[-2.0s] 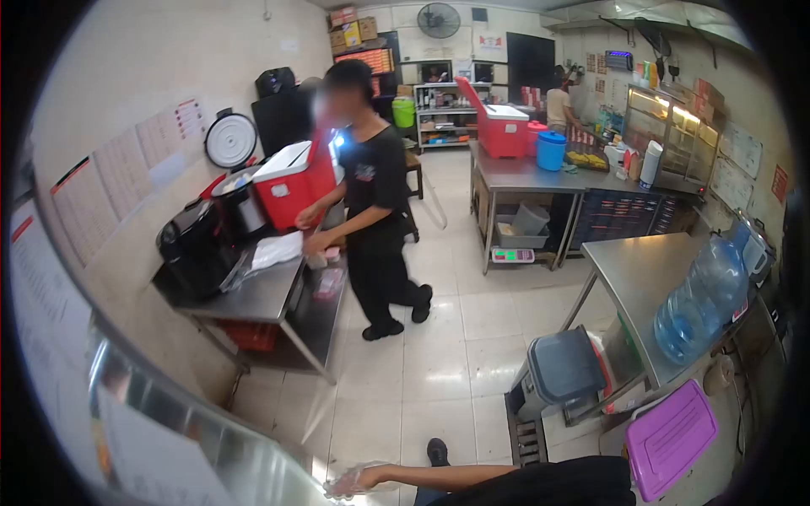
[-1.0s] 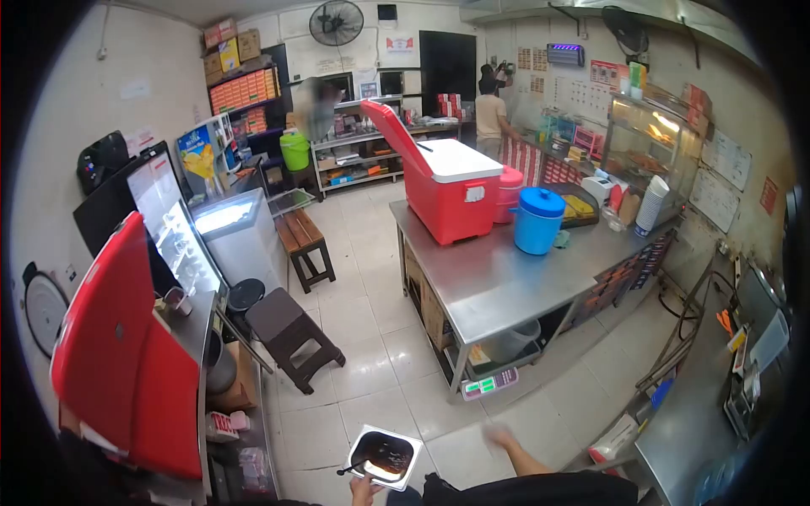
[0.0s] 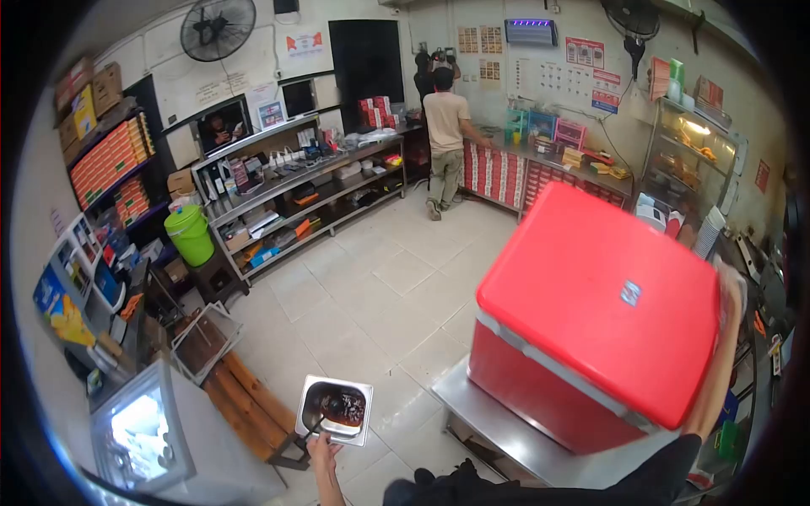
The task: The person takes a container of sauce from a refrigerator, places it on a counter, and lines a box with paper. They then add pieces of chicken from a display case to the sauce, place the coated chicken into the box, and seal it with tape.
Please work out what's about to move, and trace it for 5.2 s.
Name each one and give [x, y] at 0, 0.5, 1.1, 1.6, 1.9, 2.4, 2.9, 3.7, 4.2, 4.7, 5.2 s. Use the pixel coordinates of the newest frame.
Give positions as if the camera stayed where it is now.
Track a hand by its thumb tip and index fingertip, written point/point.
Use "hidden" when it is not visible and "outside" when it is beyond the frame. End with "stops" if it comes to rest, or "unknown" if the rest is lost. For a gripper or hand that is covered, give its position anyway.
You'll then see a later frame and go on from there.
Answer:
square steel sauce pan: [335, 410] [370, 236] [468, 192] [528, 174] [583, 164] [612, 167] stops
black-handled sauce spoon: [311, 430] [345, 242] [453, 188] [516, 166] [572, 157] [602, 160] stops
red cooler lid: [601, 297] [626, 370] [629, 469] stops
left hand: [325, 431]/[326, 431] [358, 246]/[358, 246] [458, 194]/[459, 196] [519, 171]/[520, 173] [576, 162]/[576, 164] [606, 164]/[606, 166] [598, 155]/[597, 160] [592, 155]/[592, 159] [589, 155]/[589, 159] [587, 155]/[588, 160] [582, 160]/[582, 164]
right hand: [745, 239]/[748, 239] [711, 271]/[714, 279] [578, 143]/[582, 152] [547, 230]/[549, 236] [568, 235]/[568, 240] [619, 153]/[619, 157] [598, 143]/[603, 142] [594, 139]/[599, 140] [593, 142]/[596, 142] stops

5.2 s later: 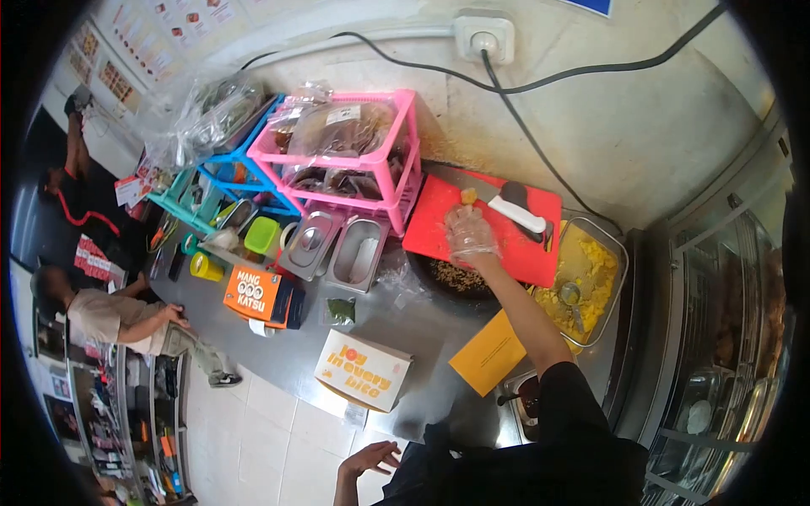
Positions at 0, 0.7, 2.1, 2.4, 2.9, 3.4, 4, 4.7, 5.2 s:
square steel sauce pan: [523, 405] [523, 405] [523, 405] [523, 405] [548, 408] [550, 414] stops
black-handled sauce spoon: [509, 406] [509, 406] [509, 406] [509, 406] [565, 437] [547, 438] [564, 440] [562, 444] [551, 442]
bunch of chopped chicken pieces: [463, 230] [508, 229] [552, 418] stops
small chicken piece: [468, 195] [468, 195] [527, 331] hidden hidden hidden hidden hidden hidden
left hand: [393, 442]/[397, 451] [382, 465]/[384, 471] [384, 438]/[389, 438] [461, 413]/[460, 410] [531, 384]/[516, 385] stops
right hand: [446, 223]/[454, 213] [513, 204]/[504, 215] [521, 305]/[531, 305] [545, 398]/[557, 397] [562, 434]/[571, 428] [546, 441]/[548, 441] [563, 437]/[565, 431] [559, 438]/[560, 438] [548, 439]/[549, 435]

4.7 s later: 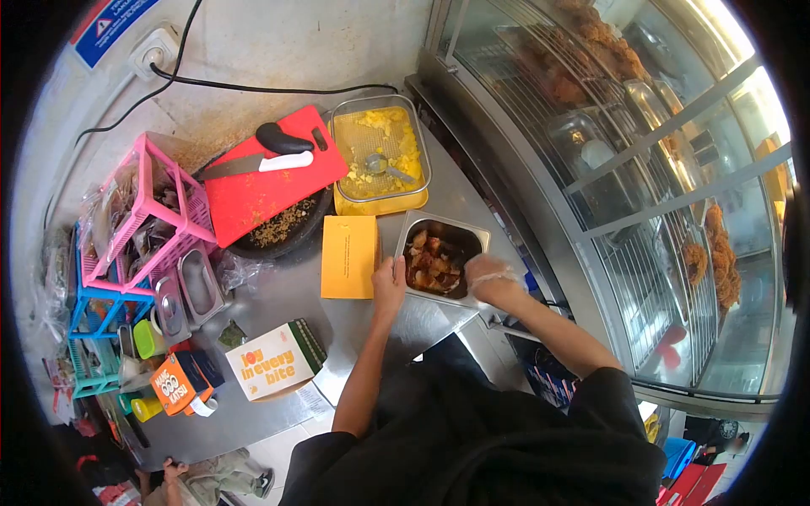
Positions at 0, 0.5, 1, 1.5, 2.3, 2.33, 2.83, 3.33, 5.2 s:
square steel sauce pan: [442, 258] [439, 255] [442, 254] [442, 248] [445, 234] [445, 234] [445, 234] [445, 234] hidden
black-handled sauce spoon: [462, 272] [441, 279] [453, 273] [454, 265] [489, 242] [489, 242] [489, 242] hidden hidden
yellow and white takeaway box: [349, 257] [349, 257] [349, 257] [349, 257] [351, 257] [345, 258] [362, 260] [337, 268] hidden
left hand: [401, 254]/[395, 270] [398, 253]/[392, 269] [402, 251]/[395, 266] [400, 248]/[396, 261] [335, 282]/[339, 263] [334, 282]/[334, 263] [324, 307]/[332, 291] [364, 322]/[366, 317] outside
right hand: [468, 272]/[471, 272] [456, 280]/[456, 277] [469, 283]/[471, 283] [467, 272]/[466, 271] [356, 258]/[362, 232] [353, 260]/[358, 232] [383, 250]/[376, 239] [534, 292]/[513, 280] outside

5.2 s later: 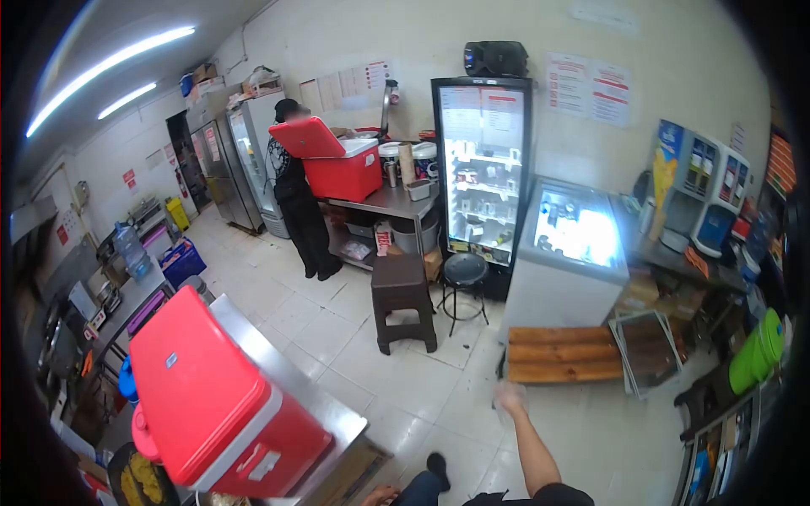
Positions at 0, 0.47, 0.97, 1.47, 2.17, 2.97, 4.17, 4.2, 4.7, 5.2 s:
left hand: [403, 483]/[404, 487] [381, 307]/[382, 314] [343, 327]/[343, 332] [301, 294]/[297, 301] [294, 187]/[293, 183] [309, 191]/[309, 195] [300, 201]/[301, 202] [300, 201]/[301, 203] [300, 202]/[301, 203] [298, 179]/[299, 181]
right hand: [493, 393]/[498, 393] [426, 218]/[428, 219] [353, 172]/[352, 168] [317, 184]/[321, 179] [313, 199]/[317, 196] [310, 193]/[314, 191] [303, 197]/[305, 197] [303, 197]/[305, 197] [301, 196]/[303, 196] [297, 181]/[304, 173]

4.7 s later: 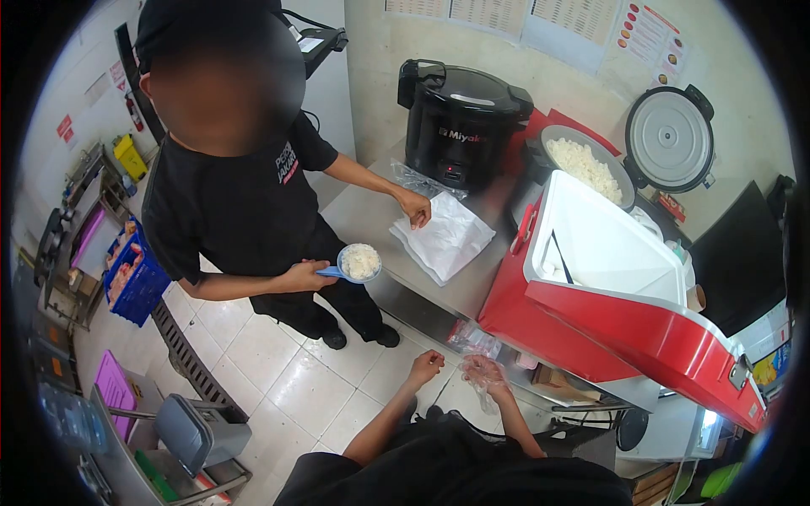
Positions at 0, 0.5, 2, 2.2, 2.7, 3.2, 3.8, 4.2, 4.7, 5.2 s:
white paper sheet: [445, 237] [445, 237] [595, 501] outside hidden hidden hidden hidden hidden hidden
left hand: [442, 355]/[443, 355] [444, 291]/[443, 293] outside unknown
right hand: [465, 365]/[465, 357] [461, 324]/[481, 296] outside unknown

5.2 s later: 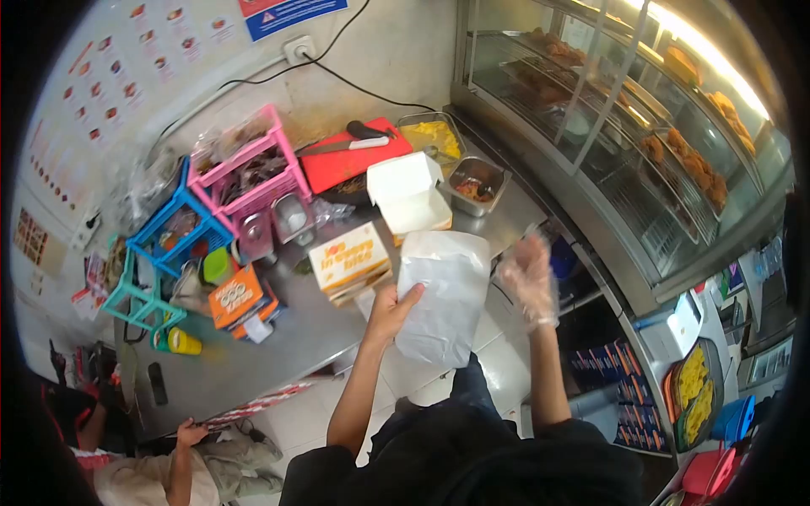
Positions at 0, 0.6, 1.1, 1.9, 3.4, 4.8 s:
white paper sheet: [442, 296] [456, 176] [448, 155] [460, 155] [450, 167] [441, 157]
left hand: [422, 284]/[426, 289] [413, 143]/[419, 144] [421, 161]/[416, 153] [424, 152]/[421, 141] [415, 138]/[415, 155] [408, 154]/[402, 156]
right hand: [489, 279]/[517, 235] [464, 177]/[462, 180] [469, 149]/[475, 138] [473, 137]/[474, 132] [461, 146]/[463, 150] [448, 150]/[447, 151]

